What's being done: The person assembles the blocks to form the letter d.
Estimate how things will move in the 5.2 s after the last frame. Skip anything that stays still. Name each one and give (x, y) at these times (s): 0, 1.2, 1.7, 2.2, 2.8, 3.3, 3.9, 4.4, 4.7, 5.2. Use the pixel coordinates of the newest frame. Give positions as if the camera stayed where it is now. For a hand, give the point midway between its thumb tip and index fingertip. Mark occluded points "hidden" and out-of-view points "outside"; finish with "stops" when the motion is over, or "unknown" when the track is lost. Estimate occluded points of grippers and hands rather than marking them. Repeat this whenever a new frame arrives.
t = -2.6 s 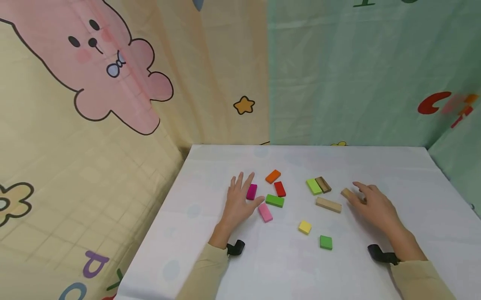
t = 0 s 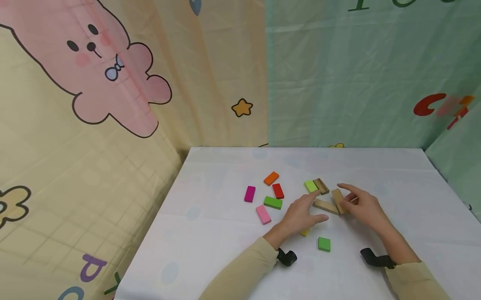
long plain wooden block: (339, 201) (323, 207) (319, 207) (314, 211) (311, 214) (312, 216) stops
left hand: (325, 204) (326, 207) (319, 210) (315, 213) (311, 216) stops
right hand: (339, 194) (323, 202) (319, 203) (314, 208) (311, 212) (311, 217) (313, 217) (323, 202) (326, 200) (326, 206)

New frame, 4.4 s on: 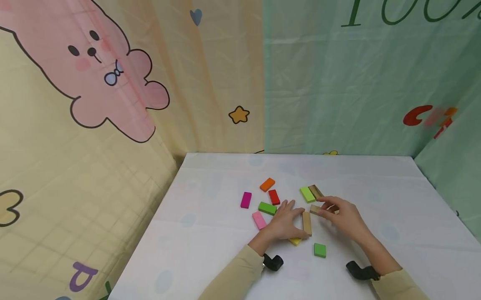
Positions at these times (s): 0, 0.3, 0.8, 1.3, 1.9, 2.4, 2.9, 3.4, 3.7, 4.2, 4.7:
long plain wooden block: (321, 212) (321, 212) (320, 213) (321, 213) (320, 214) (317, 212) (311, 207) (306, 202) stops
right hand: (318, 206) (321, 205) (321, 211) (322, 213) (321, 214) (317, 210) (310, 203) (307, 198) stops

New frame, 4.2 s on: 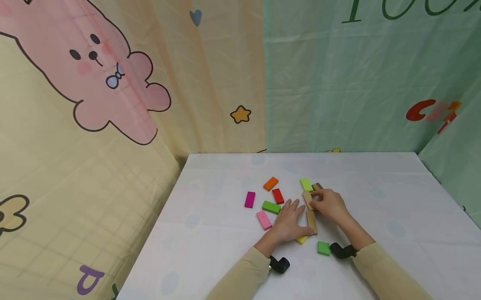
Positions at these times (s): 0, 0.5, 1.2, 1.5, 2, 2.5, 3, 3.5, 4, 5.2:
right hand: (311, 200) (308, 198) (309, 199) (309, 199) (309, 199) (314, 191) (314, 181) (308, 180) stops

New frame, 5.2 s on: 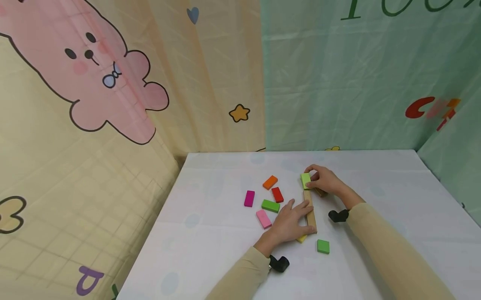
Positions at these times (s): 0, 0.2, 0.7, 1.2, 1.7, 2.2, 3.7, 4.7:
right hand: (305, 180) (305, 179) (305, 180) (305, 180) (304, 181) (305, 183) (315, 184) (316, 189)

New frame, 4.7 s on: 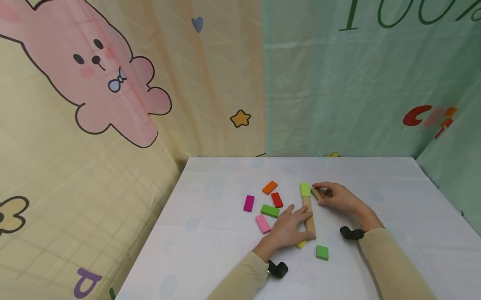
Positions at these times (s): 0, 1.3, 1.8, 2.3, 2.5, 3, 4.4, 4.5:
dark-streaked wooden block: (318, 194) (320, 191) (320, 186) (319, 183) (318, 182) (315, 174) (304, 176) (304, 176)
right hand: (315, 194) (315, 192) (317, 185) (316, 182) (315, 179) (313, 172) (302, 174) (301, 174)

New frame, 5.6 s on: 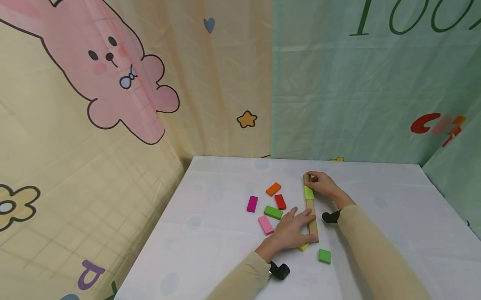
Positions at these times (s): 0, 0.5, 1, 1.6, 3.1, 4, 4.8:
right hand: (305, 179) (306, 180) (306, 179) (306, 179) (310, 178) (313, 192) (314, 215)

